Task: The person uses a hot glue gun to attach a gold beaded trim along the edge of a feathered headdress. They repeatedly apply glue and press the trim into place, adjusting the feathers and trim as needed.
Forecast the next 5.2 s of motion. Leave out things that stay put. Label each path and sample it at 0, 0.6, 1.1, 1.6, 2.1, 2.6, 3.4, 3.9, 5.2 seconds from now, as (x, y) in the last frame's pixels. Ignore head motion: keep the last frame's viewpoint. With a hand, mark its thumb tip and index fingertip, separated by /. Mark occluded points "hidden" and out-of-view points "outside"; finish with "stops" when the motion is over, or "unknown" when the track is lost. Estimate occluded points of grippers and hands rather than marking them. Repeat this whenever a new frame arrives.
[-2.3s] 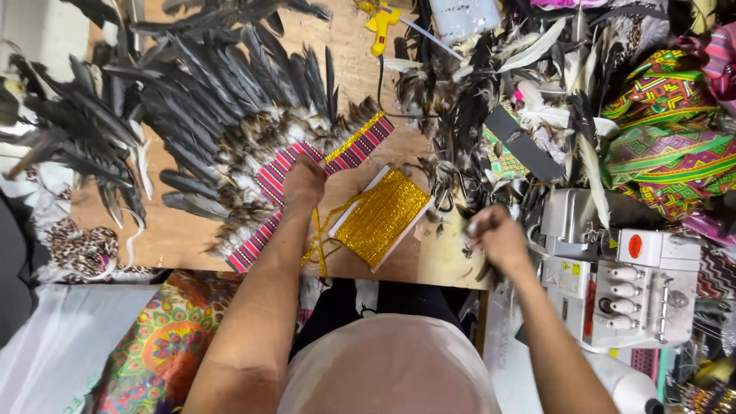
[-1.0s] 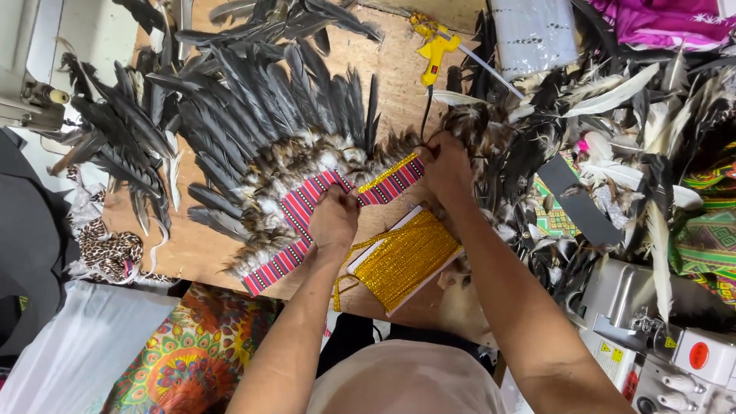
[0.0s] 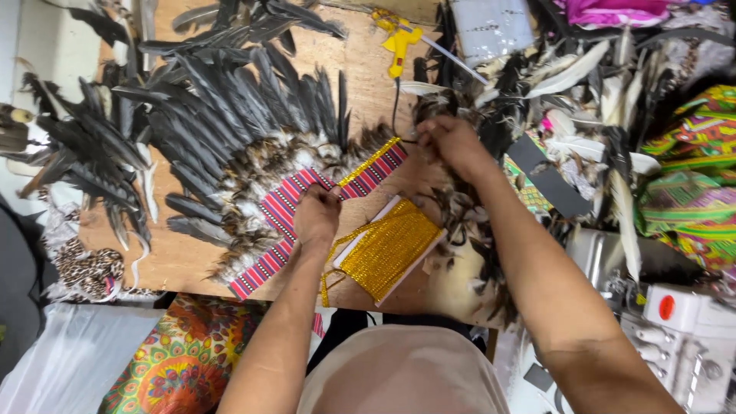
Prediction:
yellow hot glue gun: (399, 44) (399, 44) (399, 44) (399, 44) (399, 44) (399, 44) (399, 44) (404, 32) (379, 198)
gold beaded trim strand: (337, 191) (320, 207) (320, 205) (324, 196) (330, 193) (329, 195) (321, 212) (324, 238) (335, 223)
handful of loose feathers: (435, 117) (483, 275) (501, 220) hidden hidden hidden hidden hidden hidden
left hand: (339, 191)/(335, 202) (331, 204)/(323, 200) (325, 206)/(318, 201) (338, 192)/(327, 194) (336, 190)/(328, 194) (335, 191)/(328, 196) (328, 217)/(325, 205) (316, 254)/(323, 250) (397, 209)/(403, 204)
right hand: (429, 124)/(417, 130) (469, 290)/(473, 287) (508, 230)/(509, 215) (450, 188)/(452, 192) (398, 176)/(384, 148) (411, 156)/(403, 131) (419, 68)/(420, 69) (395, 44)/(413, 46) (393, 205)/(396, 193)

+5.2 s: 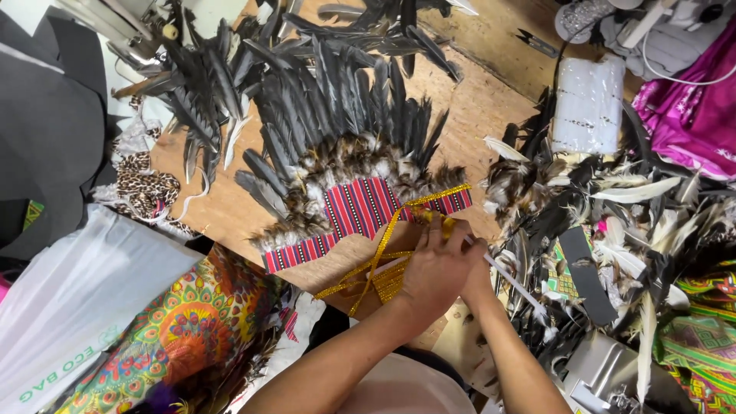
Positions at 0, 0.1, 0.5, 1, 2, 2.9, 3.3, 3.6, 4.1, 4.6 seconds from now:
yellow hot glue gun: (451, 232) (449, 229) (449, 219) (448, 216) (437, 199) (421, 183) (413, 180) (409, 179) (429, 183) (422, 184)
left hand: (469, 249)/(477, 247) (468, 245)/(477, 239) (467, 241)/(480, 228) (463, 235)/(476, 224) (455, 219)/(466, 203) (441, 198)/(449, 182) (435, 193)/(439, 178) (427, 193)/(434, 178) (445, 195)/(459, 183) (444, 199)/(455, 185)
right hand: (455, 242)/(460, 233) (452, 241)/(456, 231) (466, 253)/(468, 244) (468, 259)/(470, 249) (456, 252)/(457, 241) (445, 243)/(445, 231) (442, 241)/(440, 229) (437, 239)/(435, 227) stops

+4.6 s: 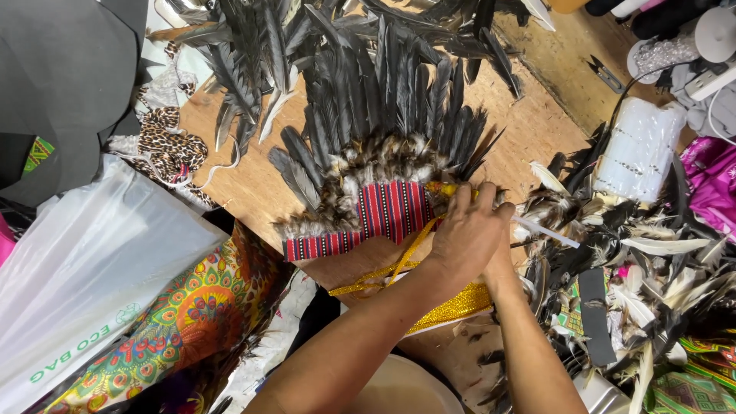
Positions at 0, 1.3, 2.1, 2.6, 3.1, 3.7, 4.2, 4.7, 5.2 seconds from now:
yellow hot glue gun: (466, 200) (436, 191) (579, 152) (566, 146) stops
gold beaded trim strand: (414, 245) (414, 245) (414, 245) (409, 236) (418, 205) (418, 204) (421, 199) (424, 200) (425, 194)
left hand: (495, 225)/(509, 214) (464, 215)/(474, 200) (421, 221)/(412, 218) (411, 253)/(407, 238) (421, 204)/(410, 203) (426, 200)/(415, 199) (431, 191)/(420, 187) (432, 189)/(421, 184) (436, 209)/(427, 178)
right hand: (466, 251)/(463, 238) (448, 218)/(442, 200) (574, 151)/(568, 158) (572, 175)/(574, 170) (458, 228)/(457, 224) (438, 219)/(442, 217) (434, 218)/(439, 218) (439, 219)/(454, 220) (451, 237)/(449, 254)

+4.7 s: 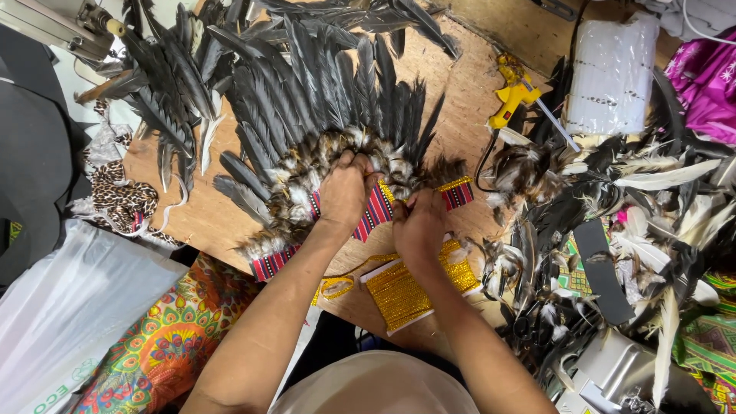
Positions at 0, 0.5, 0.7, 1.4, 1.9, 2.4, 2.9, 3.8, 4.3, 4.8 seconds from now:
gold beaded trim strand: (384, 190) (382, 183) (383, 182) (384, 190) (384, 192) (380, 186) (360, 195) (356, 204) (359, 188) (355, 171)
left hand: (383, 178)/(371, 176) (389, 198)/(372, 168) (392, 199)/(376, 164) (394, 197)/(380, 163) (376, 188)/(375, 165) (366, 188)/(367, 183) (338, 218)/(366, 175) (350, 226)/(346, 228) (348, 201)/(341, 205) (374, 180)/(359, 157)
right hand: (397, 206)/(411, 205) (409, 224)/(414, 241) (407, 229)/(397, 218) (409, 224)/(397, 209) (406, 224)/(394, 211) (396, 219)/(387, 207) (392, 218)/(379, 210) (398, 250)/(394, 260) (393, 214)/(381, 202) (393, 204)/(383, 186)

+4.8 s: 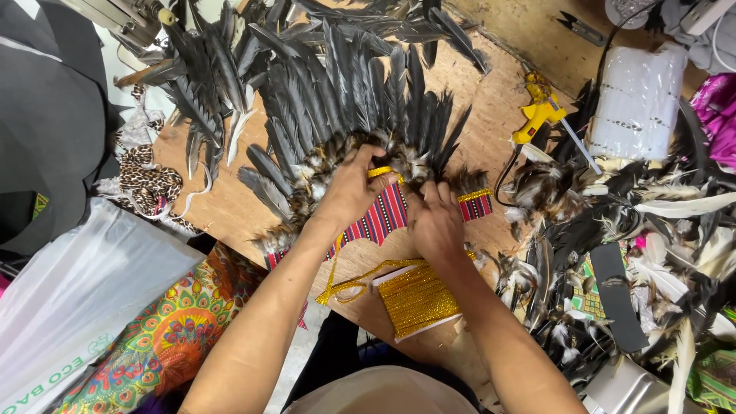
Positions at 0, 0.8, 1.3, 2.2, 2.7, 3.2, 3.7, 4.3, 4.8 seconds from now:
left hand: (400, 183)/(385, 159) (387, 167)/(385, 166) (386, 167)/(381, 168) (374, 175)/(369, 176) (371, 175)/(363, 180) (368, 178)/(358, 183) (369, 177)/(359, 182) (369, 180)/(355, 178) (361, 189)/(347, 186)
right hand: (412, 210)/(404, 192) (408, 194)/(405, 184) (404, 184)/(402, 180) (404, 179)/(409, 176) (398, 179)/(413, 176) (418, 173)/(405, 175) (412, 180)/(398, 182) (398, 184)/(387, 187) (399, 178)/(382, 173)

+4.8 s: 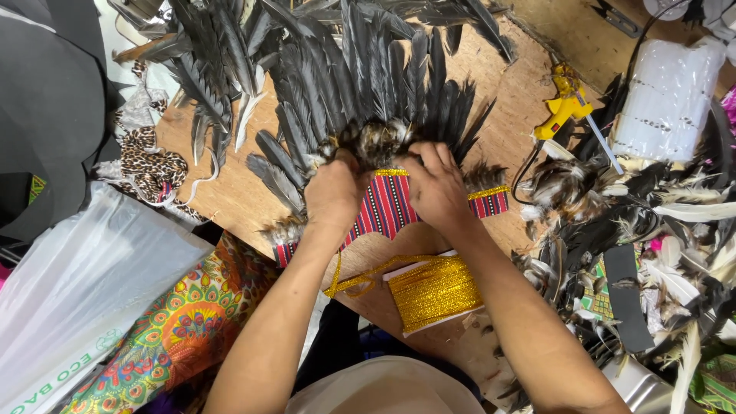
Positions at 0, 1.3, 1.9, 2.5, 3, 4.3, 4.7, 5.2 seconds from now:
gold beaded trim strand: (390, 173) (388, 173) (408, 175) (406, 173) (403, 173) (394, 173) (400, 176) (357, 194)
left hand: (374, 182)/(360, 179) (351, 173)/(337, 166) (395, 201)/(408, 181) (394, 205)/(408, 177) (385, 207)/(398, 189) (408, 209)/(420, 196) (415, 213)/(424, 204) (364, 231)/(332, 229)
right hand: (415, 173)/(398, 167) (457, 167)/(444, 159) (431, 202)/(422, 188) (419, 176)/(427, 176) (424, 175)/(431, 175) (461, 230)/(456, 223) (452, 232)/(443, 227) (445, 311)/(444, 318)

